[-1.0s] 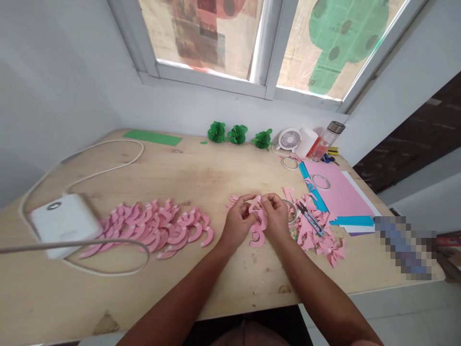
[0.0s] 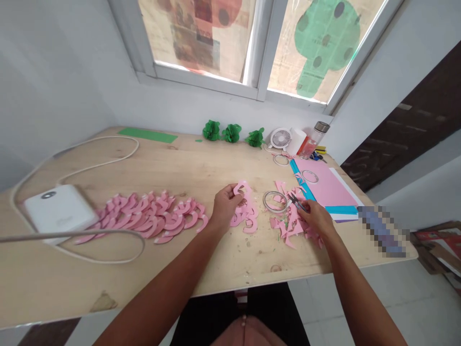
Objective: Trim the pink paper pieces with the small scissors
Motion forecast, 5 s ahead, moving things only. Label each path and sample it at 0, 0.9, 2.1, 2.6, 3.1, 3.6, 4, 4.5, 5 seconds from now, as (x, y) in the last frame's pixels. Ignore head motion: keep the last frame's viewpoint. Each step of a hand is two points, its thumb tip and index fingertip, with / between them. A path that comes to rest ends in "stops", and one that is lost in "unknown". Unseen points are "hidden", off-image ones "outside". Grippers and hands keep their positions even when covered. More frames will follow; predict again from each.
small thread-snip scissors: (299, 204) (299, 205) (273, 215) (274, 219) (293, 216) (319, 191) (306, 191) stops
curved pink paper piece: (243, 187) (242, 188) (228, 182) (234, 184) (236, 185) stops
left hand: (246, 195)/(244, 188) (248, 196)/(247, 191) (236, 189)/(233, 184) (241, 192)/(238, 187) (242, 192)/(239, 187) (245, 193)/(241, 188) stops
right hand: (299, 210)/(301, 208) (298, 200)/(294, 196) (271, 218)/(268, 221) (273, 223)/(274, 218) (296, 221)/(298, 219) (313, 192)/(311, 200) (304, 194)/(303, 196) (303, 198)/(303, 203) (305, 198)/(306, 203)

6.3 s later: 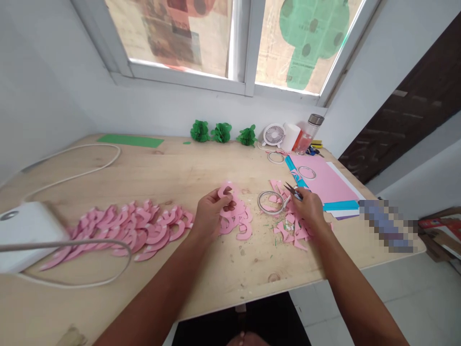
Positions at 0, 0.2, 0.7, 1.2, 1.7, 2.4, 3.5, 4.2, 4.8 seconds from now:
small thread-snip scissors: (294, 192) (285, 197) (281, 194) (280, 191) (280, 194) (281, 189) (274, 196) (264, 202) (265, 203)
thin roll of white tape: (271, 202) (271, 202) (271, 205) (263, 198) (261, 202) (257, 204) (240, 200) (242, 208) (245, 211)
curved pink paper piece: (226, 188) (226, 189) (231, 195) (233, 195) (237, 201) hidden hidden hidden hidden
left hand: (235, 197)/(232, 191) (233, 196)/(232, 191) (236, 201)/(237, 198) (239, 200)/(242, 193) (234, 205)/(238, 193) (268, 224)/(269, 214) (247, 210)/(257, 201) (248, 209)/(252, 200) (251, 212)/(257, 202)
right hand: (293, 195)/(293, 193) (282, 199)/(287, 201) (277, 197)/(284, 202) (273, 190)/(275, 197) (272, 194)/(275, 198) (268, 196)/(271, 199) (264, 200)/(263, 200) (260, 206)/(255, 208) (260, 208)/(256, 210)

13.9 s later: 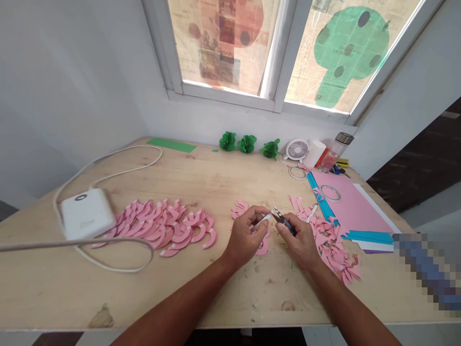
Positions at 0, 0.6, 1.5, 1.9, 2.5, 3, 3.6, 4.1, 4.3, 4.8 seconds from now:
small thread-snip scissors: (282, 220) (283, 222) (283, 222) (282, 223) (283, 223) (283, 223) (282, 223) (284, 220) (291, 218) (325, 206)
thin roll of white tape: (259, 223) (261, 226) (261, 226) (261, 227) (260, 227) (260, 228) (260, 228) (261, 227) (263, 222) (287, 215)
left hand: (270, 222)/(271, 215) (272, 224)/(273, 217) (273, 225)/(276, 216) (275, 225)/(275, 216) (272, 224)/(274, 219) (273, 225)/(275, 220) (273, 225)/(275, 221) (273, 225)/(274, 222) (272, 223)/(273, 217) (293, 219)/(295, 212)
right hand: (277, 225)/(278, 230) (276, 226)/(276, 230) (276, 226)/(275, 232) (276, 229)/(275, 232) (277, 228)/(276, 231) (277, 228)/(277, 231) (276, 228)/(276, 229) (278, 226)/(279, 229) (284, 222)/(286, 224) (320, 206)/(319, 210)

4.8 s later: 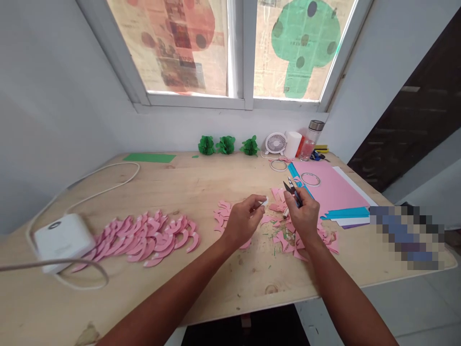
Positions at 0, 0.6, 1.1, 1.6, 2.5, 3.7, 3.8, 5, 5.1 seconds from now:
small thread-snip scissors: (293, 192) (296, 192) (265, 207) (259, 216) (257, 218) (271, 208) (271, 208) hidden hidden
thin roll of white tape: (256, 207) (285, 216) (274, 214) (261, 212) stops
left hand: (264, 210)/(267, 203) (284, 213)/(288, 208) (243, 208)/(246, 207) (243, 213)/(248, 208) (243, 214)/(248, 216) (244, 213)/(244, 213) (245, 213)/(245, 214) (248, 220)/(251, 220) (247, 219)/(251, 220)
right hand: (287, 194)/(289, 197) (289, 192)/(291, 197) (260, 212)/(266, 211) (253, 219)/(262, 219) (252, 221)/(259, 220) (268, 211)/(273, 209) (268, 212)/(273, 208) (253, 218)/(253, 220) (254, 218)/(253, 219)

